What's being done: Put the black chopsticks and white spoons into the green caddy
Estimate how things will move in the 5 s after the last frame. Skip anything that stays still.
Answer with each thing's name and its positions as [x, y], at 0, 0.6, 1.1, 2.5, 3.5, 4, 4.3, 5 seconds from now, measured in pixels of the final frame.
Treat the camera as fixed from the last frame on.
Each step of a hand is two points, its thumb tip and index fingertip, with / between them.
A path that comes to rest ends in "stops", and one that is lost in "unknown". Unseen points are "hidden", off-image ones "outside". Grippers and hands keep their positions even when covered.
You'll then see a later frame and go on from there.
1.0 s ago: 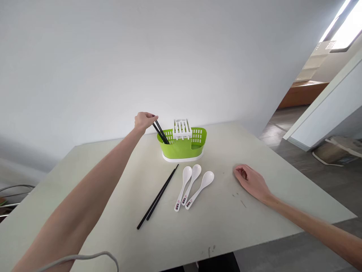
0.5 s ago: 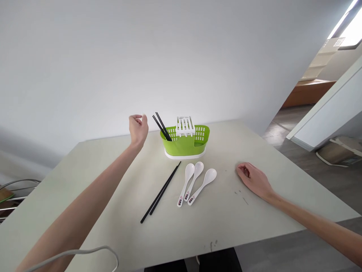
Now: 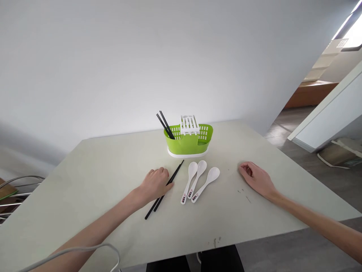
pair of black chopsticks: [165, 190] [158, 172] [159, 171] [169, 187] [169, 190] [168, 188] [156, 164] [151, 116]
left hand: [171, 183]/[168, 181] [149, 178]/[152, 181] [158, 165]/[161, 167] [172, 192]/[179, 192] [161, 180]/[167, 181] [155, 170]/[159, 172] [145, 151]/[148, 154] [148, 107]/[147, 112]
right hand: [240, 168]/[241, 171] [240, 169]/[241, 171] [213, 183]/[209, 188] [186, 218]/[176, 225] [190, 217]/[180, 221] [198, 207]/[186, 221] [221, 186]/[213, 193] [240, 176]/[239, 181]

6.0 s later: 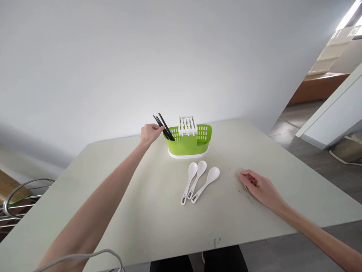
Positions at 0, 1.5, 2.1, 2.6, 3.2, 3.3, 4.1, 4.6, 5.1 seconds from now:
white soup spoon: [207, 183] [207, 183] [212, 182] [177, 128] [168, 138] [168, 138] [163, 136] stops
left hand: [164, 128]/[162, 131] [158, 163]/[161, 171] [160, 166]/[163, 173] [162, 168]/[164, 174] stops
right hand: [240, 176]/[240, 181] [219, 171]/[221, 175] [218, 166]/[223, 176] [192, 110]/[198, 118] [176, 131]/[166, 126] [174, 134]/[165, 130] [166, 139]/[166, 135] [203, 168]/[204, 168] [207, 164]/[210, 168]

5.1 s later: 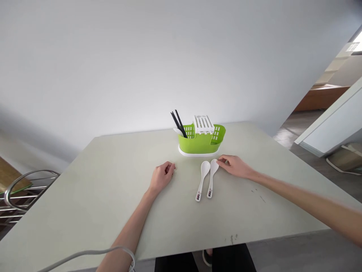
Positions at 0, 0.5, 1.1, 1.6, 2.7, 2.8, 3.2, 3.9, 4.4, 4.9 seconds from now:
white soup spoon: [212, 176] [213, 177] [199, 130] [186, 127] [182, 131] [182, 131] [182, 132] [181, 132] [181, 131] [178, 128]
right hand: [217, 162]/[219, 166] [213, 164]/[216, 168] [205, 113]/[208, 117] [190, 116]/[192, 120] [186, 127]/[188, 130] [187, 129]/[188, 132] [186, 131]/[189, 133] [187, 131]/[184, 130] [184, 126]/[185, 124] [179, 129]/[186, 131]

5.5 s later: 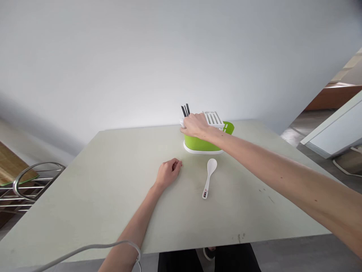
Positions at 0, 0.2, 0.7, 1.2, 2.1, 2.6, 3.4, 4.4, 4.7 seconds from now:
green utensil caddy: [206, 143] [206, 143] [206, 143] [206, 143] [206, 143] [206, 143] [206, 143] [209, 138] [213, 137]
white soup spoon: [209, 176] [209, 176] [209, 176] [206, 177] [201, 110] [190, 128] [186, 125] hidden hidden
right hand: [184, 128]/[187, 127] [184, 128]/[191, 130] [212, 168]/[212, 162] [211, 163]/[210, 167] [209, 93]/[206, 96] [196, 122]/[191, 123] [188, 131]/[188, 126] [204, 153]/[197, 137] [211, 154]/[203, 135]

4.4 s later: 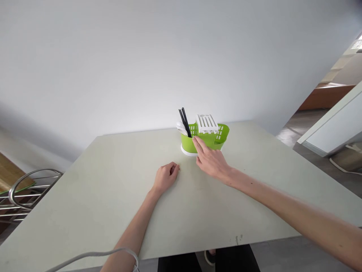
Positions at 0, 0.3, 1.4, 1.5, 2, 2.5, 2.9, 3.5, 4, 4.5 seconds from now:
green utensil caddy: [204, 141] [209, 140] [237, 128] stops
left hand: [178, 166]/[178, 173] [177, 167]/[177, 173] [178, 167]/[177, 174] [178, 167]/[177, 174] [177, 166]/[174, 175] [173, 178]/[171, 179] stops

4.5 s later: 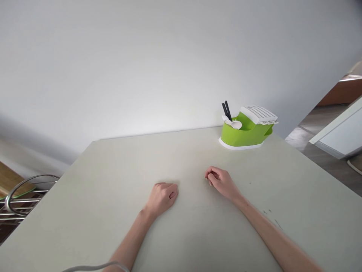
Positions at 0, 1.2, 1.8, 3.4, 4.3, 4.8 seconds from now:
green utensil caddy: [245, 133] [245, 133] [245, 133] hidden [224, 140] [200, 154]

